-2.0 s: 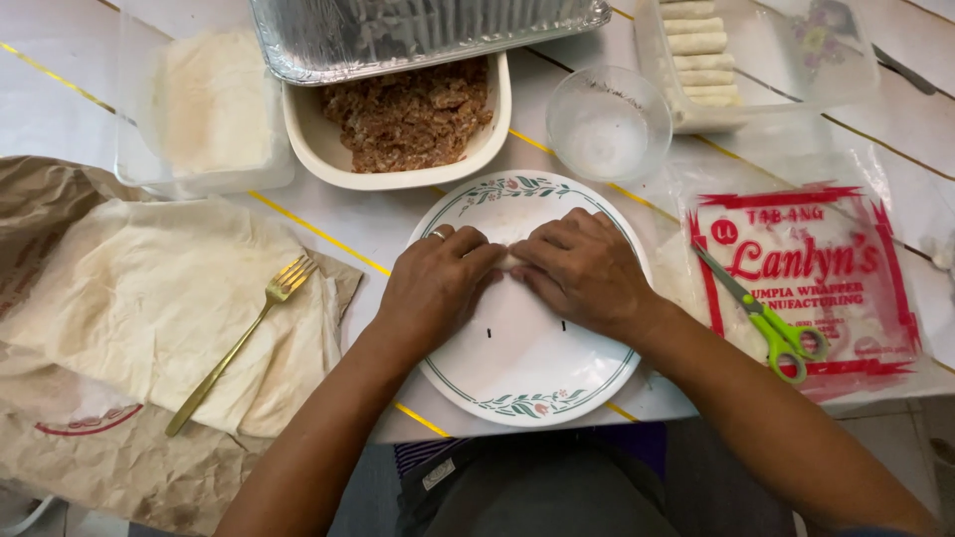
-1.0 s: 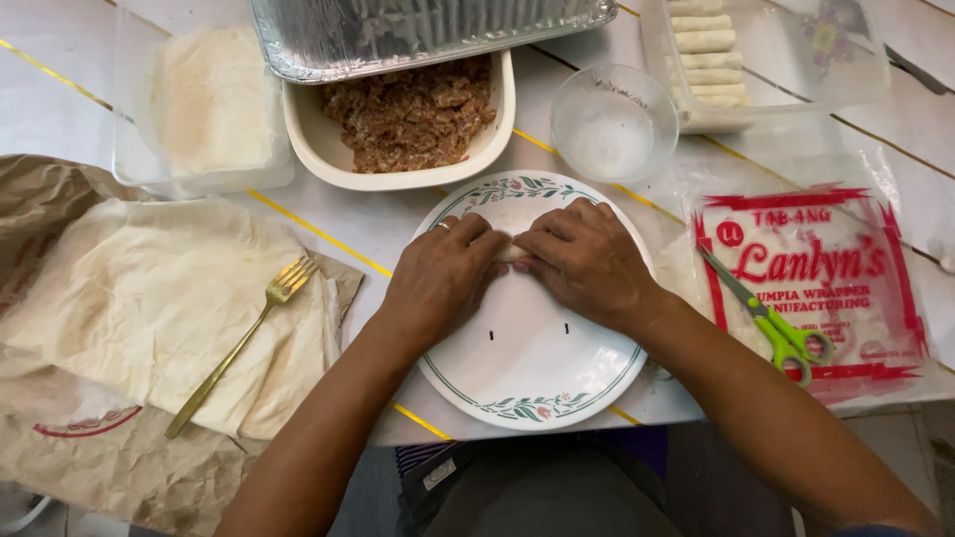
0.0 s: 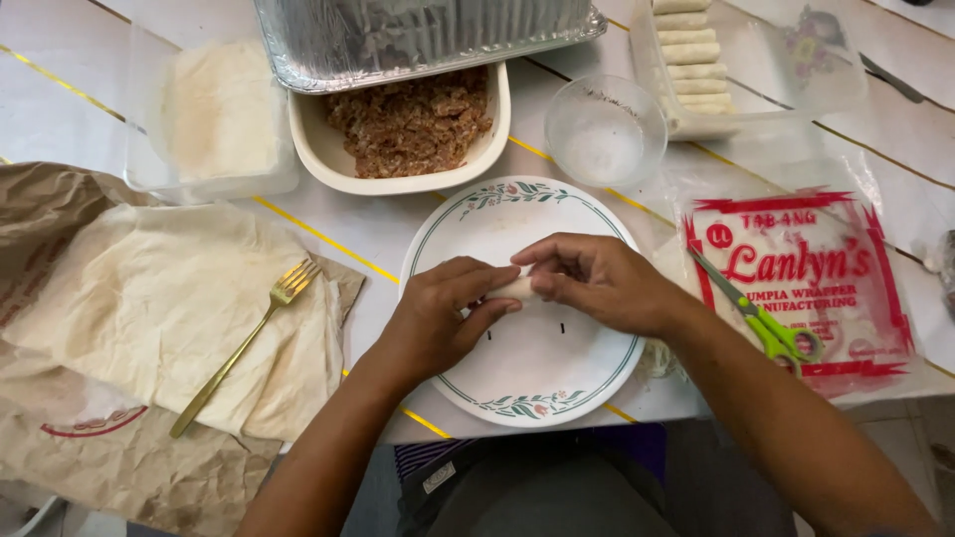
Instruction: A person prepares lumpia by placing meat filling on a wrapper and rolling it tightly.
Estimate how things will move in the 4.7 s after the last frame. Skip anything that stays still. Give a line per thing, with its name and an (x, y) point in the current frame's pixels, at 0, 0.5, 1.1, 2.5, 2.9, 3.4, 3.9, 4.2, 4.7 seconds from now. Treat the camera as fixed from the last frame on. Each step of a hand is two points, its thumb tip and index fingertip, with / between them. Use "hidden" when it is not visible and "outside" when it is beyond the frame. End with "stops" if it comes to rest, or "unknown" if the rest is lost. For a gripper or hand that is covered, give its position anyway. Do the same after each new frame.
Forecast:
rolled lumpia: (516, 288) (532, 303) (529, 303) (548, 336) (550, 338) (548, 354) (528, 334) (537, 336) (528, 343)
left hand: (511, 299)/(519, 266) (523, 326)/(526, 277) (519, 323)/(518, 279) (523, 349)/(525, 321) (545, 375)/(531, 333) (533, 353)/(532, 322) (529, 343)/(531, 306) (539, 345)/(533, 302) (538, 356)/(526, 316)
right hand: (534, 284)/(516, 269) (543, 308)/(527, 285) (544, 316)/(529, 297) (557, 369)/(566, 293) (565, 335)/(556, 296) (561, 356)/(546, 287) (577, 331)/(561, 285) (553, 365)/(549, 319) (541, 383)/(545, 327)

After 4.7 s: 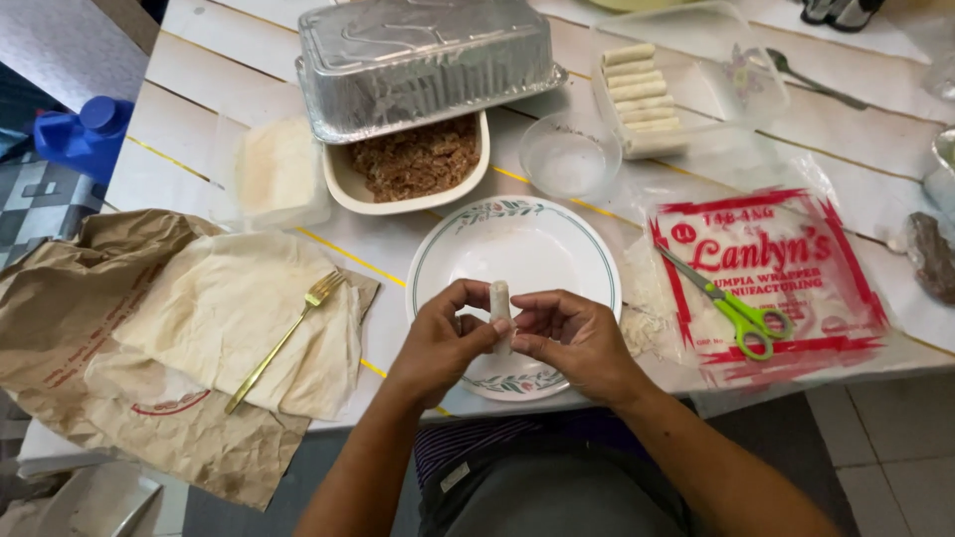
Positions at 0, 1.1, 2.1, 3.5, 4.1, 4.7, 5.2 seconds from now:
rolled lumpia: (501, 316) (511, 309) (536, 315) (517, 300) (503, 292) (514, 291) (527, 292)
green-handled scissors: (724, 301) (724, 301) (724, 301) (722, 303) (721, 296) (739, 289) (641, 375)
left hand: (509, 325)/(502, 297) (524, 315)/(513, 286) (556, 310)/(542, 305) (528, 310)/(514, 283) (514, 304)/(501, 270) (526, 302)/(515, 266) (539, 301)/(526, 266)
right hand: (512, 347)/(514, 302) (536, 343)/(537, 298) (556, 351)/(550, 306) (752, 339)/(754, 320) (758, 340)/(760, 325) (756, 332)/(771, 289) (643, 424)/(628, 368)

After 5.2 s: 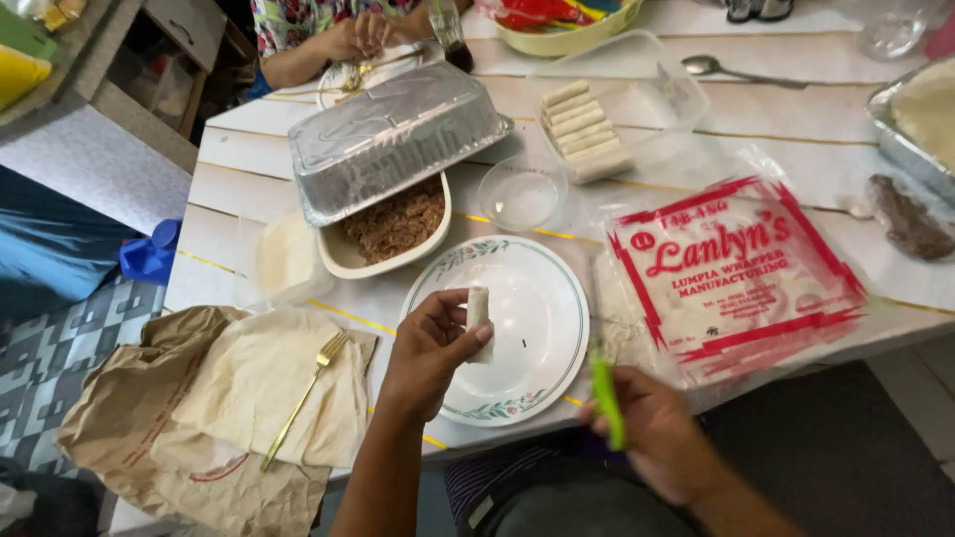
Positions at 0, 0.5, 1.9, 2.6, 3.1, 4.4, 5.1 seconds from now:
rolled lumpia: (479, 322) (475, 321) (490, 317) (501, 321) (503, 321) (463, 331) (471, 343)
green-handled scissors: (603, 382) (532, 401) (527, 397) (533, 392) (529, 388) (643, 316) (636, 323)
left hand: (488, 329)/(477, 299) (484, 327)/(473, 298) (495, 319)/(479, 297) (508, 324)/(496, 301) (509, 323)/(497, 299) (469, 331)/(462, 308) (470, 341)/(468, 322)
right hand: (607, 428)/(594, 377) (524, 458)/(513, 416) (526, 455)/(498, 418) (529, 454)/(504, 414) (511, 450)/(508, 419) (668, 359)/(692, 337) (664, 347)/(648, 316)

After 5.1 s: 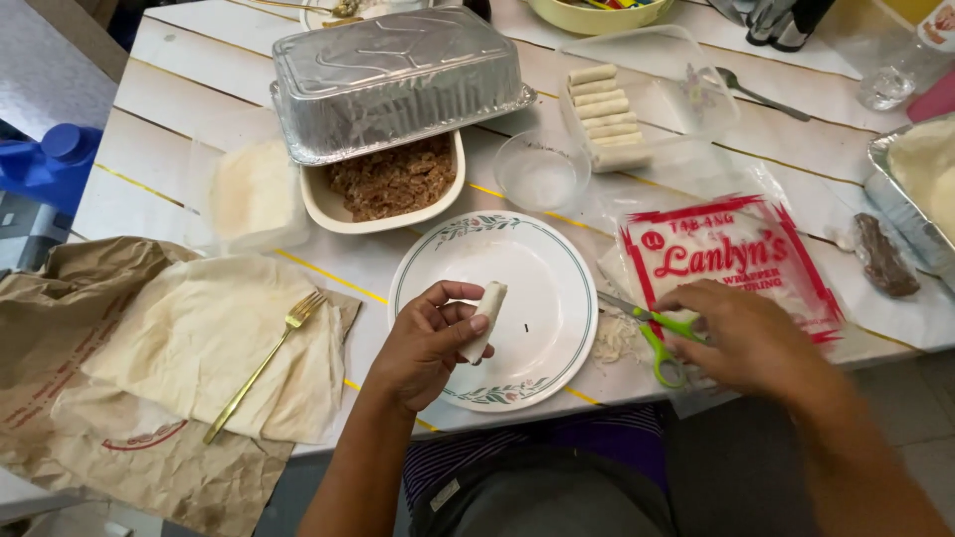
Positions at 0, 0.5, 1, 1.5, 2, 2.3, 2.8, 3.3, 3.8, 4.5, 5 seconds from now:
rolled lumpia: (483, 322) (508, 352) (522, 336) (514, 338) (511, 340) (510, 346) (511, 344) (508, 347) stops
left hand: (486, 320)/(480, 299) (511, 346)/(505, 333) (509, 357)/(509, 321) (503, 348)/(501, 325) (505, 357)/(497, 325) (507, 367)/(490, 320) (510, 370)/(489, 318) (505, 360)/(500, 330) (508, 382)/(495, 339) (514, 395)/(494, 326) (507, 372)/(495, 338)
right hand: (672, 348)/(658, 315) (520, 359)/(501, 331) (521, 353)/(519, 329) (518, 357)/(512, 318) (517, 362)/(510, 316) (517, 355)/(513, 333) (520, 353)/(515, 332) (515, 362)/(507, 328) (507, 363)/(494, 349) (507, 367)/(502, 340) (507, 362)/(499, 335)

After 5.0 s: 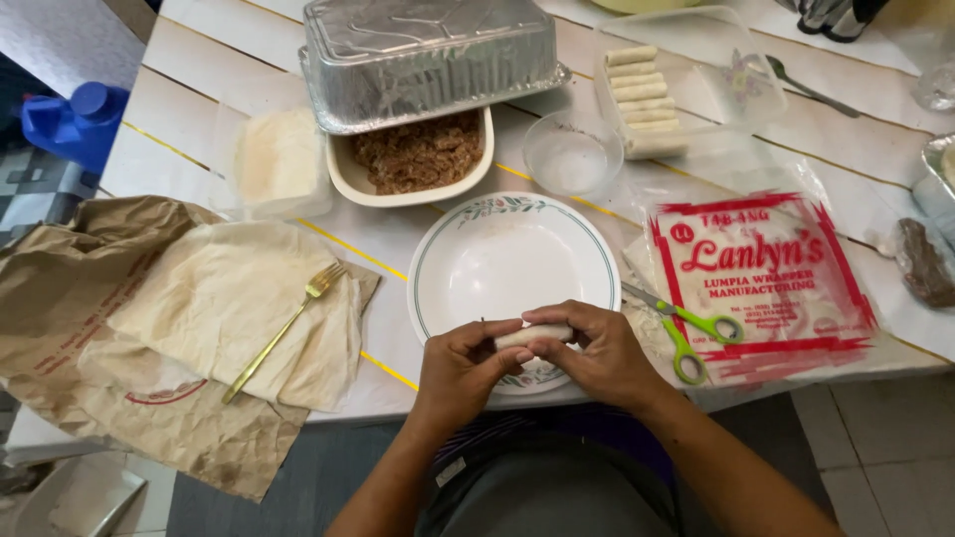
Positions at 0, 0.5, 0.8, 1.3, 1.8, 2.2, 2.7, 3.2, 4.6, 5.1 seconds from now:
right hand: (532, 345)/(526, 317) (532, 362)/(527, 331) (532, 353)/(526, 331) (528, 354)/(525, 328) (530, 358)/(524, 332) (530, 353)/(521, 336) (524, 359)/(518, 335) (531, 359)/(528, 335) (535, 356)/(544, 294) (550, 351)/(559, 324)

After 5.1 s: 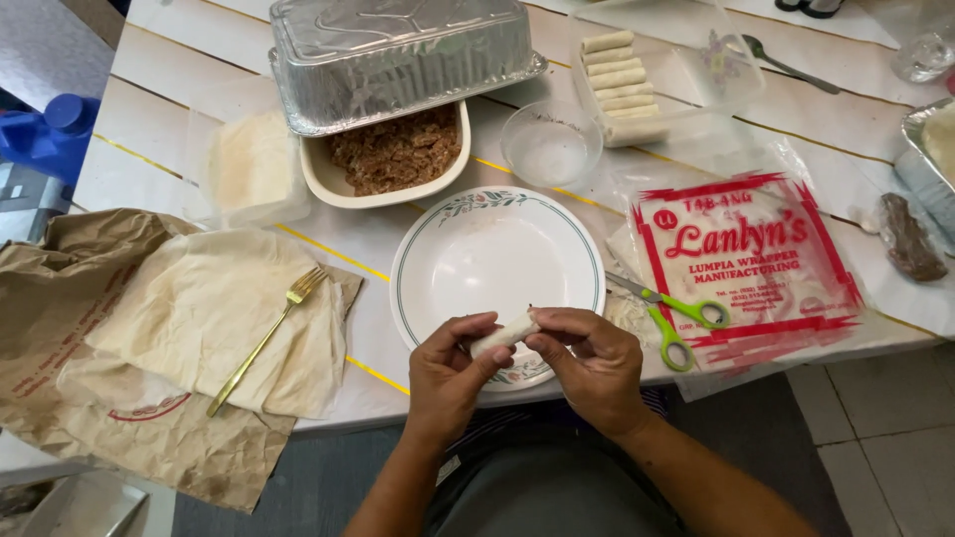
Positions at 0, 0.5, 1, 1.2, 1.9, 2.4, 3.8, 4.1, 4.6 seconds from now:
left hand: (508, 350)/(496, 320) (520, 356)/(516, 328) (514, 353)/(516, 322) (516, 354)/(517, 324) (513, 353)/(520, 326) (516, 362)/(505, 319) (506, 362)/(496, 326) (512, 365)/(479, 300) (501, 340)/(497, 317)
right hand: (532, 346)/(540, 319) (534, 345)/(536, 327) (533, 351)/(541, 325) (535, 350)/(541, 330) (531, 364)/(542, 303) (533, 356)/(530, 313) (524, 353)/(519, 326) (521, 354)/(519, 324) (521, 359)/(527, 320)

